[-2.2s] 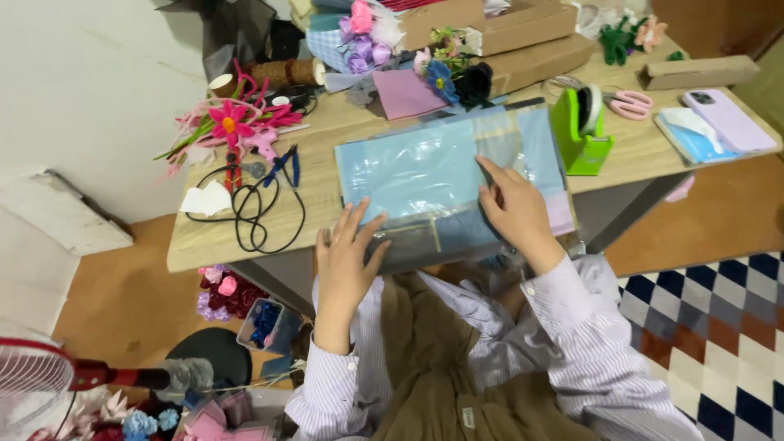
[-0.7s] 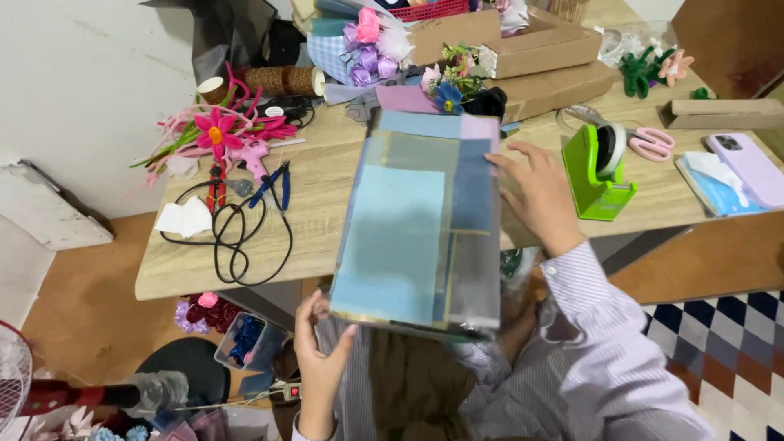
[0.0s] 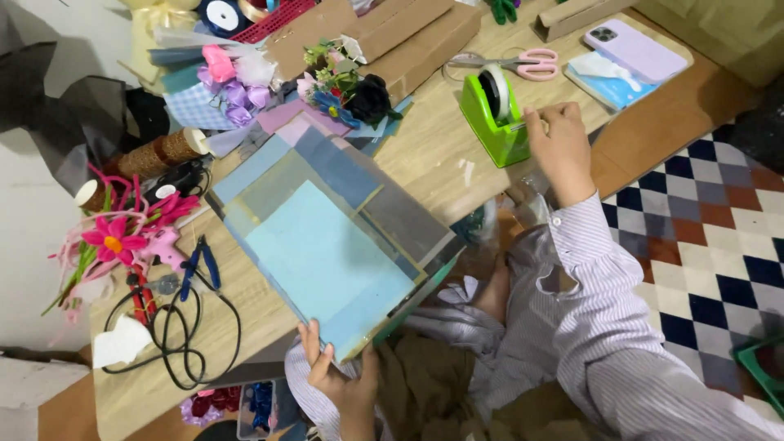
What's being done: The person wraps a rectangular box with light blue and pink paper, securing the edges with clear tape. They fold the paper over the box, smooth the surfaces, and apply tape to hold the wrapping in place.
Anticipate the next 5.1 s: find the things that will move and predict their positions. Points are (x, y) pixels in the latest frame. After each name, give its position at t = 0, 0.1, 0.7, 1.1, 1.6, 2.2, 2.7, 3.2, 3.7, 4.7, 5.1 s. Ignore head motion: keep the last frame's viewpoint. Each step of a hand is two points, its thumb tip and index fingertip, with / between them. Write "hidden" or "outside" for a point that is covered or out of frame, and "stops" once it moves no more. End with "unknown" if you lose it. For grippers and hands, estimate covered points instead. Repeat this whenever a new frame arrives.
box covered in blue paper: (333, 235) (336, 242) (319, 238) (315, 231) (311, 235) (307, 237) (307, 237) (309, 224) (315, 223) (336, 215) (335, 216)
piece of clear tape: hidden hidden (521, 130) (522, 162) (410, 280) (398, 327) (377, 310) (367, 298) (381, 296) hidden hidden
left hand: (363, 346)/(332, 349) (377, 341)/(340, 352) (377, 343)/(348, 353) (362, 310)/(320, 313) (360, 316)/(335, 313) (394, 333)/(391, 330) (366, 314)/(365, 316) (360, 305)/(343, 301) (364, 312)/(367, 313) (404, 309)/(400, 299) (286, 262)/(241, 251)
right hand: (529, 109)/(530, 115) (521, 107)/(513, 121) (517, 128)/(519, 143) (528, 153)/(527, 160) (411, 272)/(414, 275) (404, 318)/(401, 327) (388, 302)/(391, 290) (379, 289)/(392, 277) (388, 271)/(404, 288) (426, 270)/(415, 279) (437, 262)/(409, 272)

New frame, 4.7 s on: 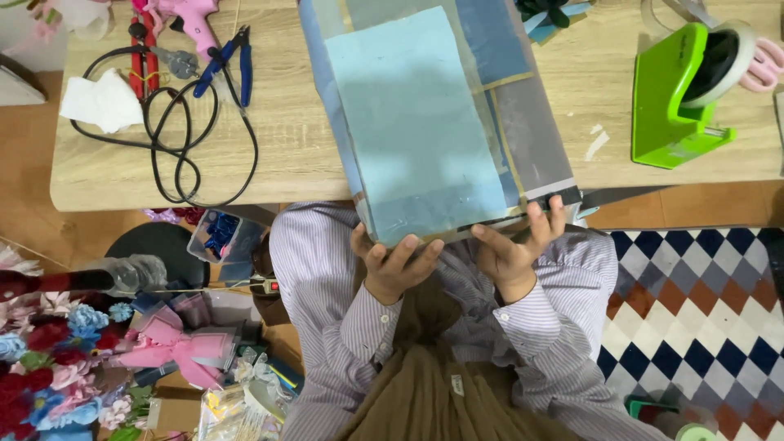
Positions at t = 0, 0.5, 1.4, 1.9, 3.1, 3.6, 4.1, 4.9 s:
box covered in blue paper: (435, 110) (436, 112) (370, 143) (357, 145) (339, 155) (344, 190) (330, 186) (344, 165)
pink paper sheet: hidden hidden outside outside (768, 144) (217, 144) (279, 118) (310, 106)
left hand: (436, 251)/(446, 243) (365, 139)/(322, 92) (430, 208)/(393, 153) (399, 193)/(360, 137) (402, 223)/(371, 164) (399, 235)/(363, 177) (392, 237)/(368, 216) (421, 170)/(372, 94)
right hand: (484, 226)/(466, 227) (502, 225)/(472, 222) (534, 174)/(520, 190) (439, 26)/(435, 1) outside (340, 143)/(269, 33) (391, 125)/(353, 25) (412, 115)/(393, 79)

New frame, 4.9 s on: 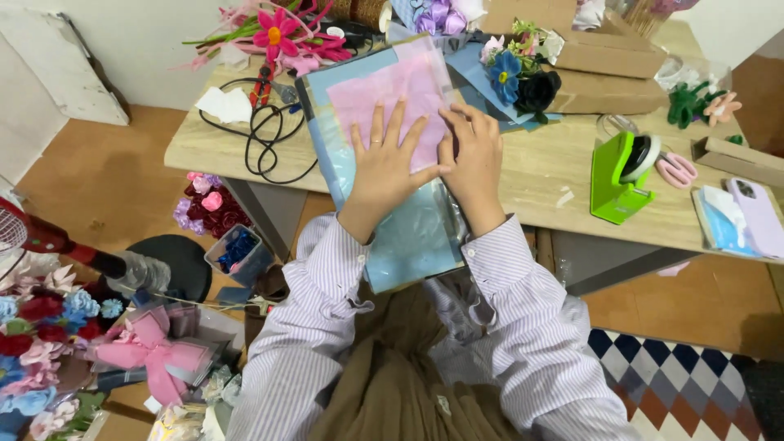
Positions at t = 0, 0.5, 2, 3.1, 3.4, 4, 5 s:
box covered in blue paper: (394, 162) (391, 164) (386, 172) (413, 169) (415, 169) (421, 176) (394, 178)
pink paper sheet: (392, 108) (386, 104) (393, 123) (414, 119) (416, 121) (418, 127) (408, 144)
piece of clear tape: hidden hidden hidden hidden (645, 188) (613, 227) (404, 78)
left hand: (447, 170)/(424, 119) (433, 160)/(419, 118) (445, 146)/(431, 101) (462, 172)/(439, 101) (464, 171)/(441, 101) (459, 173)/(442, 107) (402, 118)/(406, 104)
right hand: (447, 135)/(440, 111) (453, 138)/(436, 113) (426, 208)/(437, 168) (654, 176)/(634, 185) (661, 182)/(645, 190) (612, 231)/(606, 237) (406, 71)/(410, 80)

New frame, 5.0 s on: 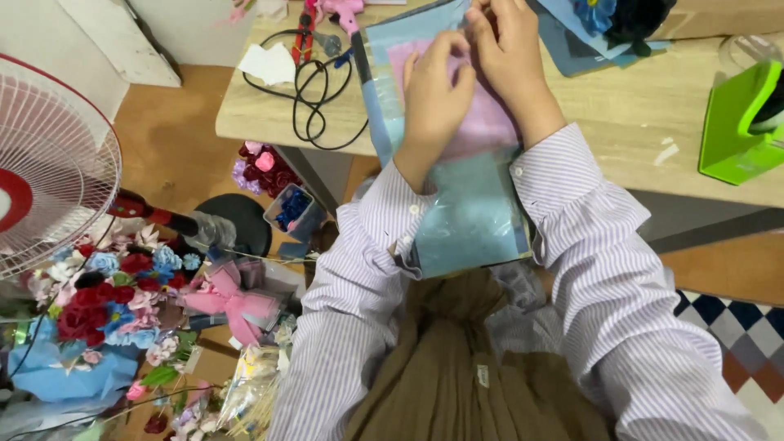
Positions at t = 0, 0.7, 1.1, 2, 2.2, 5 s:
pink paper sheet: (472, 104) (461, 100) (459, 91) (458, 89) (459, 89) (477, 94)
piece of clear tape: (468, 17) (445, 26) (464, 26) (450, 21) (449, 17) hidden
left hand: (464, 69)/(470, 52) (427, 26)/(434, 27) (448, 31)/(450, 33) (431, 21)/(432, 24) (433, 20)/(436, 23) unknown
right hand: (471, 7)/(475, 19) (459, 21)/(474, 38) (490, 18)/(477, 35) (465, 15)/(479, 24) (460, 1)/(481, 18) (551, 64)/(559, 69)

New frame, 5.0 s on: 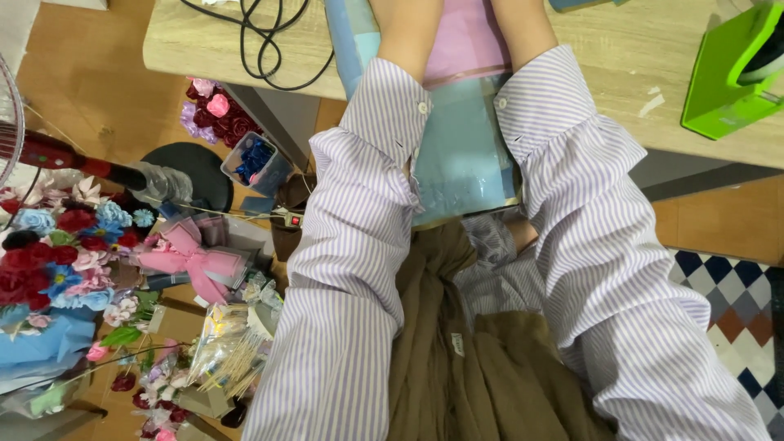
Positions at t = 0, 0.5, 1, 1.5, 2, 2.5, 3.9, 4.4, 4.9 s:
box covered in blue paper: (451, 92) (437, 86) (441, 80) (467, 80) (460, 84) (465, 89) (451, 87) (493, 52) (508, 35)
pink paper sheet: (466, 37) (436, 26) (435, 15) (467, 27) (464, 28) (461, 47) (469, 33) outside outside

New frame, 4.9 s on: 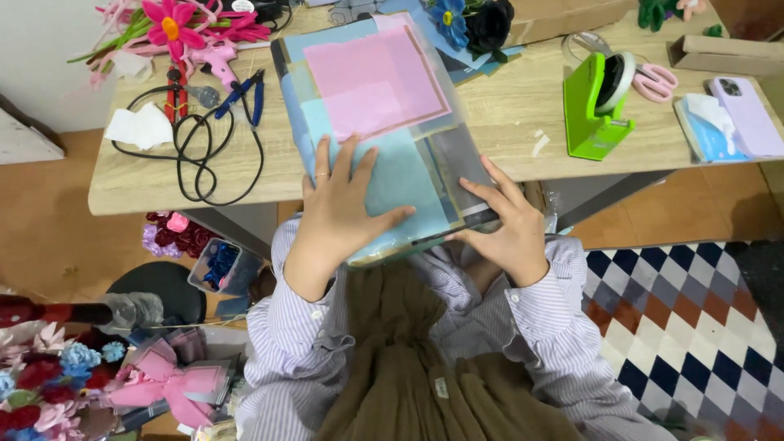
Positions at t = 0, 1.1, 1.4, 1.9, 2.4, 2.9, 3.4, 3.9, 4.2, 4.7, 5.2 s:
piece of clear tape: hidden (629, 109) (607, 138) (589, 156) (487, 142) (399, 129) (391, 131) (386, 137) stops
left hand: (411, 215)/(374, 157) (411, 227)/(377, 165) (413, 224)/(378, 163) (409, 226)/(366, 156) (405, 220)/(374, 170) (404, 185)/(365, 153) (392, 135)/(388, 131) (379, 137)/(376, 148) (381, 138)/(372, 154) (387, 148)/(371, 160) (388, 155)/(372, 163)
right hand: (444, 233)/(462, 182) (640, 113)/(622, 129) (607, 145)/(593, 153) (592, 155)/(587, 162) (495, 136)/(487, 137) (401, 130)/(407, 139) (393, 137)/(397, 144) (389, 139)/(395, 143) (394, 139)/(387, 126) (398, 150)/(388, 104) (398, 152)/(387, 114)

